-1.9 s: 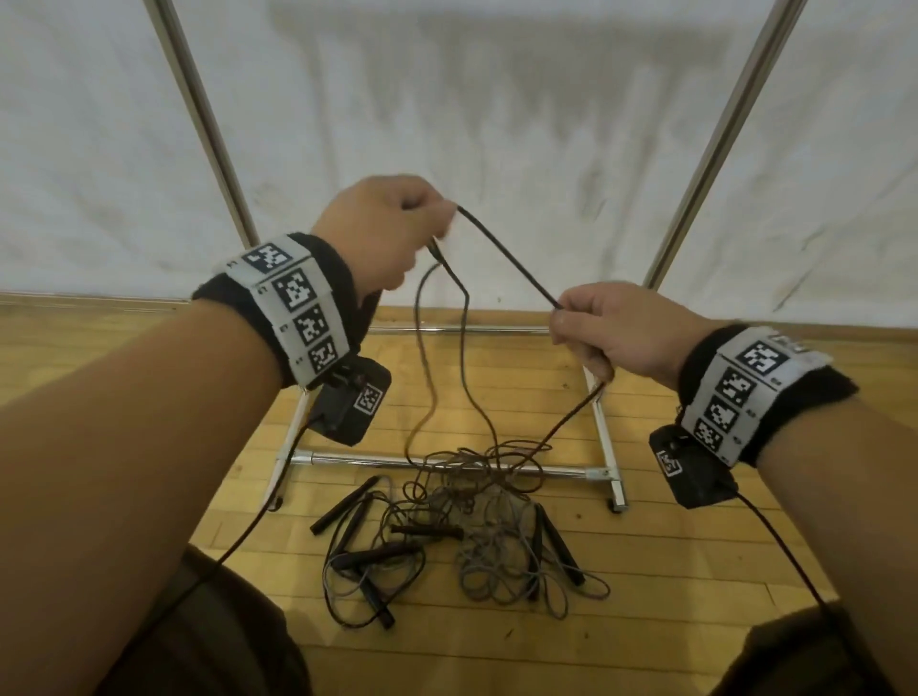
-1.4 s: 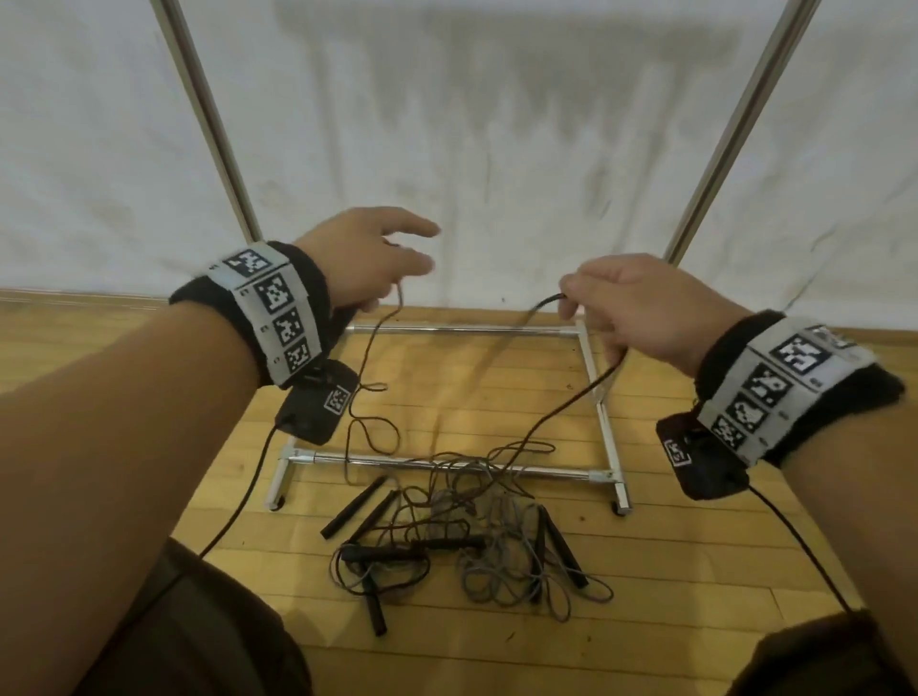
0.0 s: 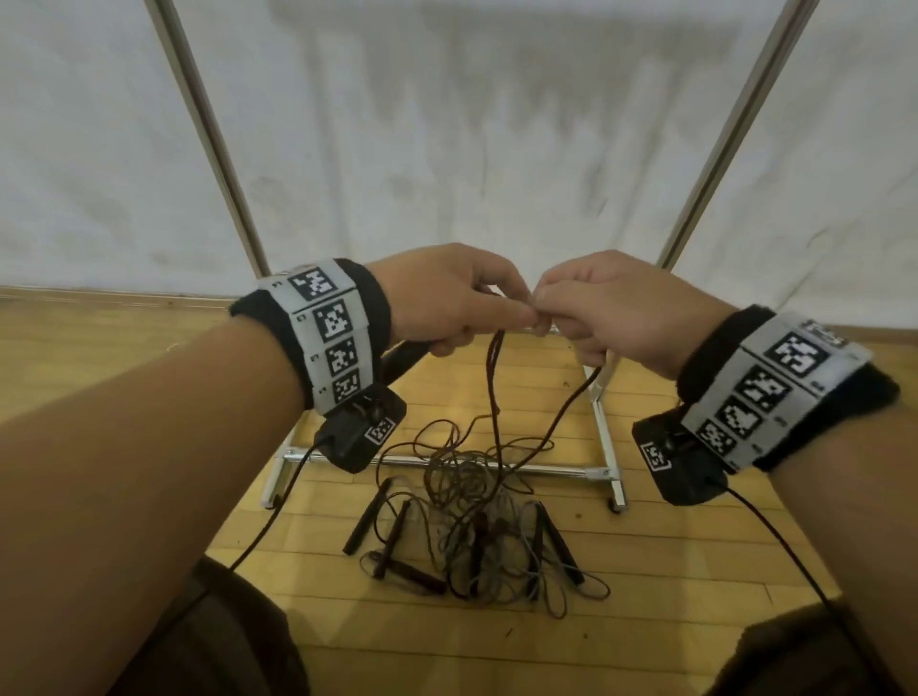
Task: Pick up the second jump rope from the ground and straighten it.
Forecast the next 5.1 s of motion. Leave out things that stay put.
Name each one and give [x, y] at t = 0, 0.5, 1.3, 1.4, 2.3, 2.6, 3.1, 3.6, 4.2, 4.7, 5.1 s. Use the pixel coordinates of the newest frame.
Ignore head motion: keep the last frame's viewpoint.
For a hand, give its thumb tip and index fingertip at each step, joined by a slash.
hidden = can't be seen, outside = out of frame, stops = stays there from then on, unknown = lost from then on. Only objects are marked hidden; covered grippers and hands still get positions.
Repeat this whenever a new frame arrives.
black jump rope: [495, 352] [445, 237] [500, 325] [498, 273] [438, 321] [548, 383] [546, 398] [539, 439] [516, 323] [502, 276] [419, 220]
left hand: [537, 319]/[530, 327] [426, 116]/[427, 155] [537, 282]/[518, 303] [530, 229]/[512, 259] [427, 251]/[430, 266] [485, 311]/[476, 276] [516, 390]/[536, 352] [534, 351]/[538, 305] [523, 326]/[535, 309] [465, 245]/[497, 242] [305, 193]/[325, 179]
right hand: [532, 297]/[534, 332] [544, 331]/[545, 354] [545, 284]/[540, 301] [557, 284]/[550, 301] [556, 310]/[552, 334] [538, 308]/[545, 330] [559, 281]/[552, 301] [553, 303]/[549, 334] [566, 324]/[570, 339] [519, 335]/[512, 342] [678, 313]/[705, 341]

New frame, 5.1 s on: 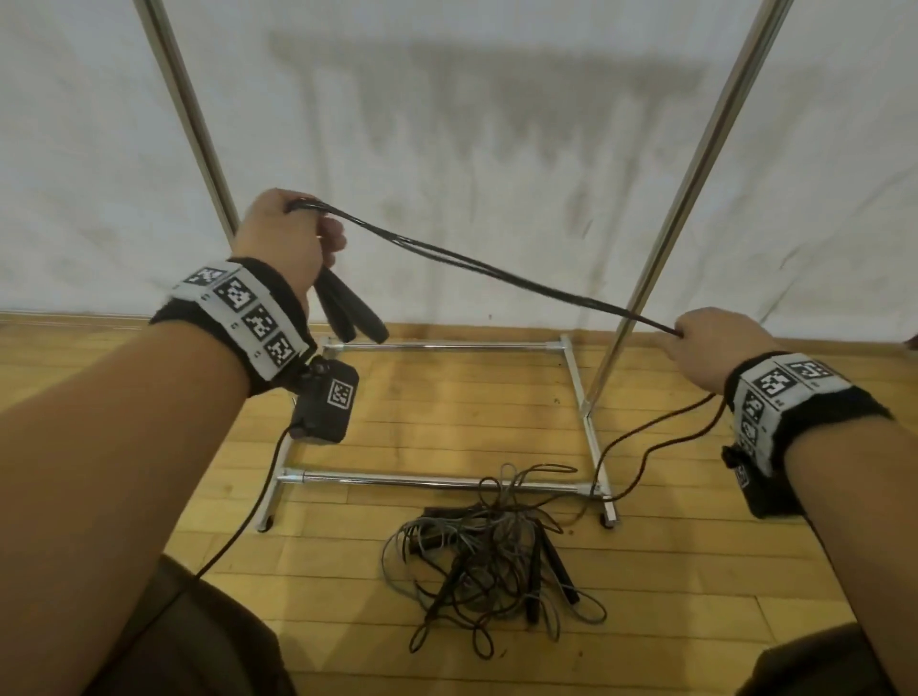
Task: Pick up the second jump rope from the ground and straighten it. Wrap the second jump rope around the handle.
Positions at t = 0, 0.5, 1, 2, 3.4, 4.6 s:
black jump rope: [409, 247] [486, 352] [493, 315] [495, 382] [497, 370] [350, 190]
left hand: [301, 223]/[320, 209] [467, 273]/[488, 269] [432, 251]/[444, 238] [485, 414]/[482, 391] [480, 393]/[466, 379] [385, 208]/[372, 211]
right hand: [657, 331]/[682, 358] [490, 319]/[484, 296] [513, 285]/[491, 325] [531, 320]/[539, 353] [530, 351]/[522, 362] [704, 382]/[715, 405]

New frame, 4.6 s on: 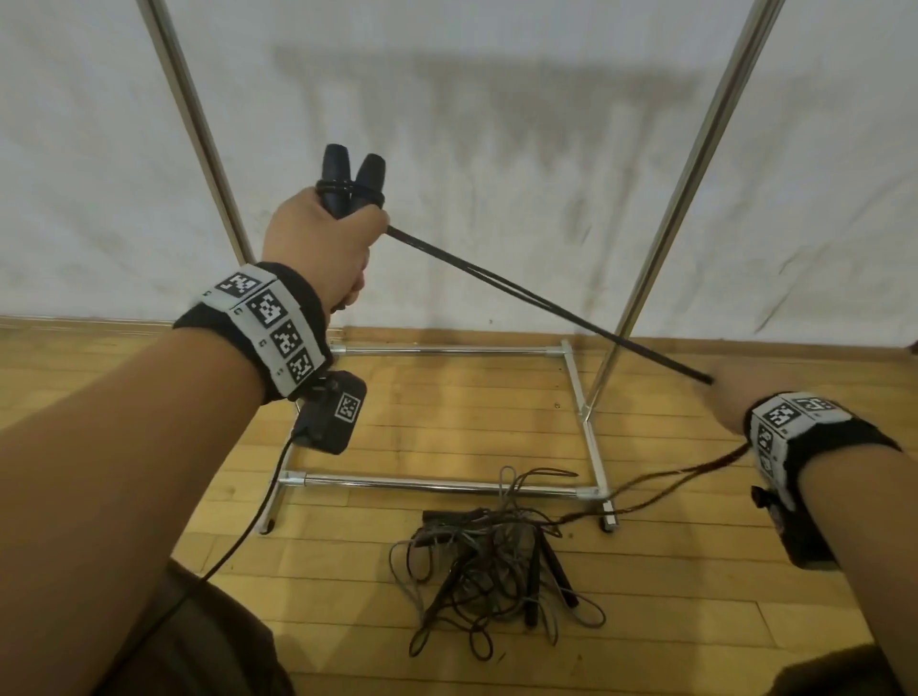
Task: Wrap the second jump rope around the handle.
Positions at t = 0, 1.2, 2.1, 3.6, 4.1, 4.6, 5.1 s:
black jump rope: [349, 198] [493, 372] [487, 325] [488, 292] [501, 278] [548, 472] [478, 341]
left hand: [382, 215]/[369, 218] [474, 395]/[474, 379] [476, 356]/[465, 342] [512, 281]/[523, 309] [525, 301]/[516, 299] [501, 501]/[510, 469] [470, 383]/[472, 369]
right hand: [699, 385]/[710, 408] [523, 369]/[517, 381] [488, 378]/[497, 410] [525, 286]/[522, 337] [545, 321]/[540, 354] [549, 383]/[551, 396] [497, 372]/[517, 400]

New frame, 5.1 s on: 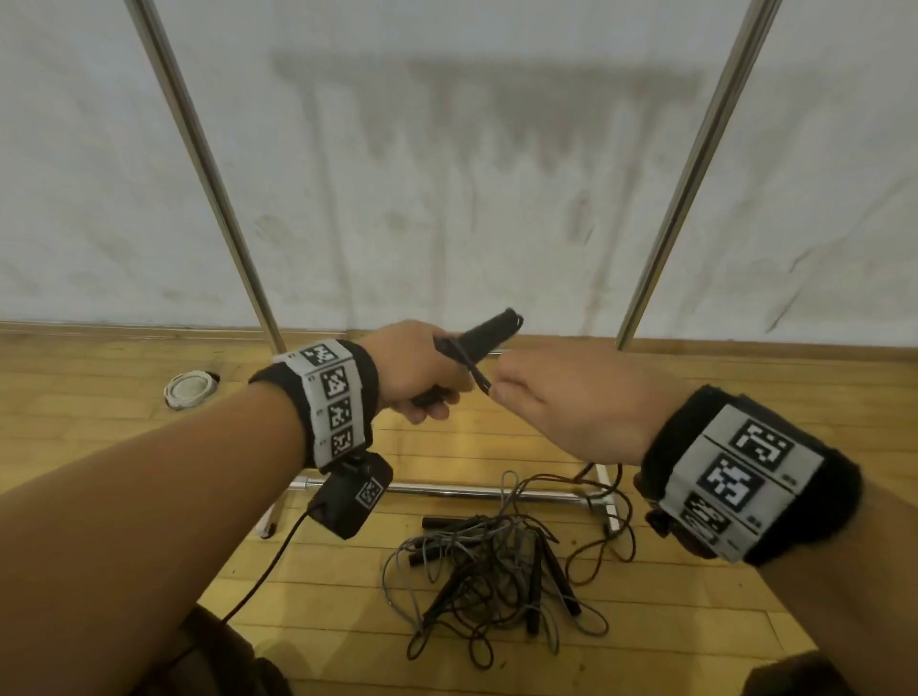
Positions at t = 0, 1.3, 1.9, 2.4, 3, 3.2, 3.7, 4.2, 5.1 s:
black jump rope: [470, 347] [514, 445] [489, 331] [535, 409] [474, 338] [475, 310] [525, 404] [501, 421] [485, 347]
left hand: [464, 389]/[466, 374] [501, 472]/[502, 453] [508, 302]/[497, 335] [541, 420]/[539, 430] [486, 360]/[480, 349] [504, 320]/[496, 320] [540, 397]/[550, 410] [516, 442]/[518, 433] [508, 327]/[504, 343]
right hand: [487, 379]/[508, 407] [518, 401]/[530, 415] [521, 377]/[521, 405] [532, 420]/[533, 436] [507, 372]/[520, 403] [522, 375]/[531, 405] [537, 416]/[546, 437] [523, 393]/[539, 407] [525, 363]/[536, 389]

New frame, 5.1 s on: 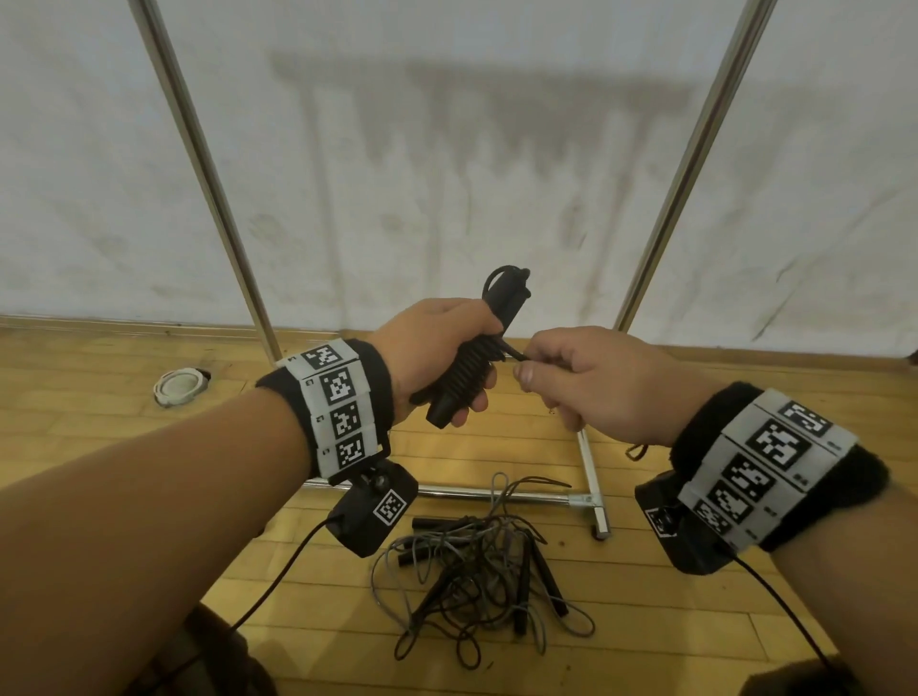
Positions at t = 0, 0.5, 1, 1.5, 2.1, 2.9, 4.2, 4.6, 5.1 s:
black jump rope: [478, 347] [455, 329] [495, 468] [445, 356] [500, 488] [458, 352] [478, 373] [478, 362] [481, 372]
left hand: [500, 328]/[496, 343] [472, 308]/[491, 325] [519, 483]/[504, 464] [475, 365]/[472, 355] [512, 513]/[497, 495] [509, 319]/[496, 348] [522, 318]/[518, 351] [512, 315]/[511, 337] [516, 329]/[518, 340]
right hand: [516, 363]/[526, 388] [515, 361]/[515, 384] [521, 409]/[523, 419] [490, 372]/[498, 390] [512, 423]/[521, 425] [514, 372]/[524, 402] [527, 340]/[525, 370] [541, 328]/[534, 304] [539, 306]/[536, 302]

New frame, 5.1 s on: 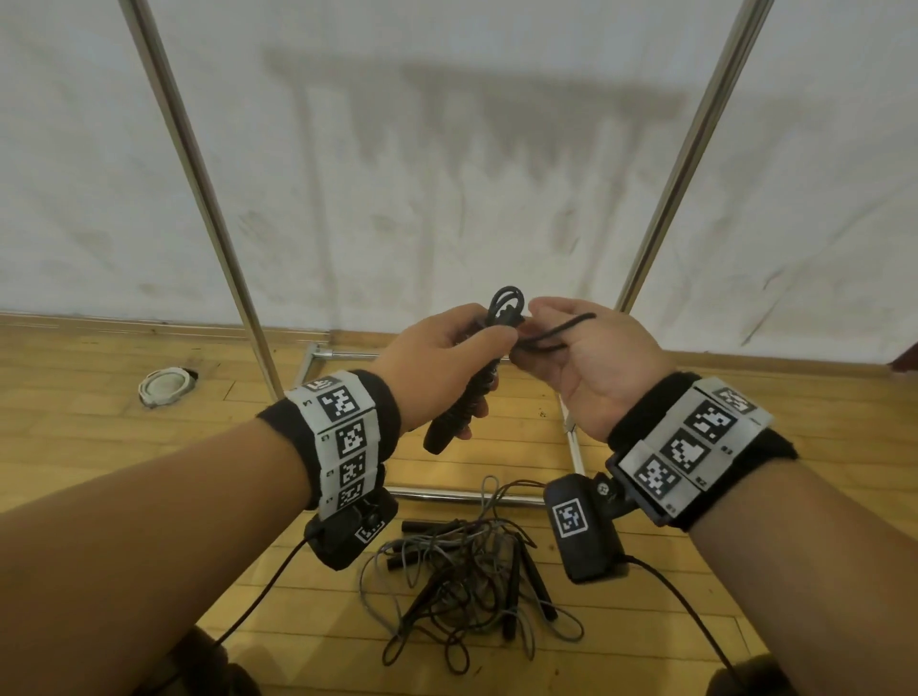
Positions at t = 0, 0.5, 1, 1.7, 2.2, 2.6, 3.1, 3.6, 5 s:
black jump rope: [473, 376] [471, 364] [476, 365] [493, 370] [490, 376] [484, 365] [499, 373] [499, 359] [514, 363]
left hand: [509, 334]/[511, 345] [499, 319]/[500, 336] [503, 311]/[509, 334] [500, 316]/[517, 366] [501, 322]/[509, 371] [495, 312]/[509, 364] [522, 313]/[524, 373] [517, 300]/[510, 341] [523, 388]/[501, 383]
right hand: [532, 311]/[530, 307] [539, 305]/[524, 299] [553, 280]/[522, 272] [541, 297]/[521, 291] [535, 295]/[518, 278] [527, 291]/[511, 293] [536, 296]/[531, 292] [531, 283]/[515, 297] [520, 293]/[515, 330]

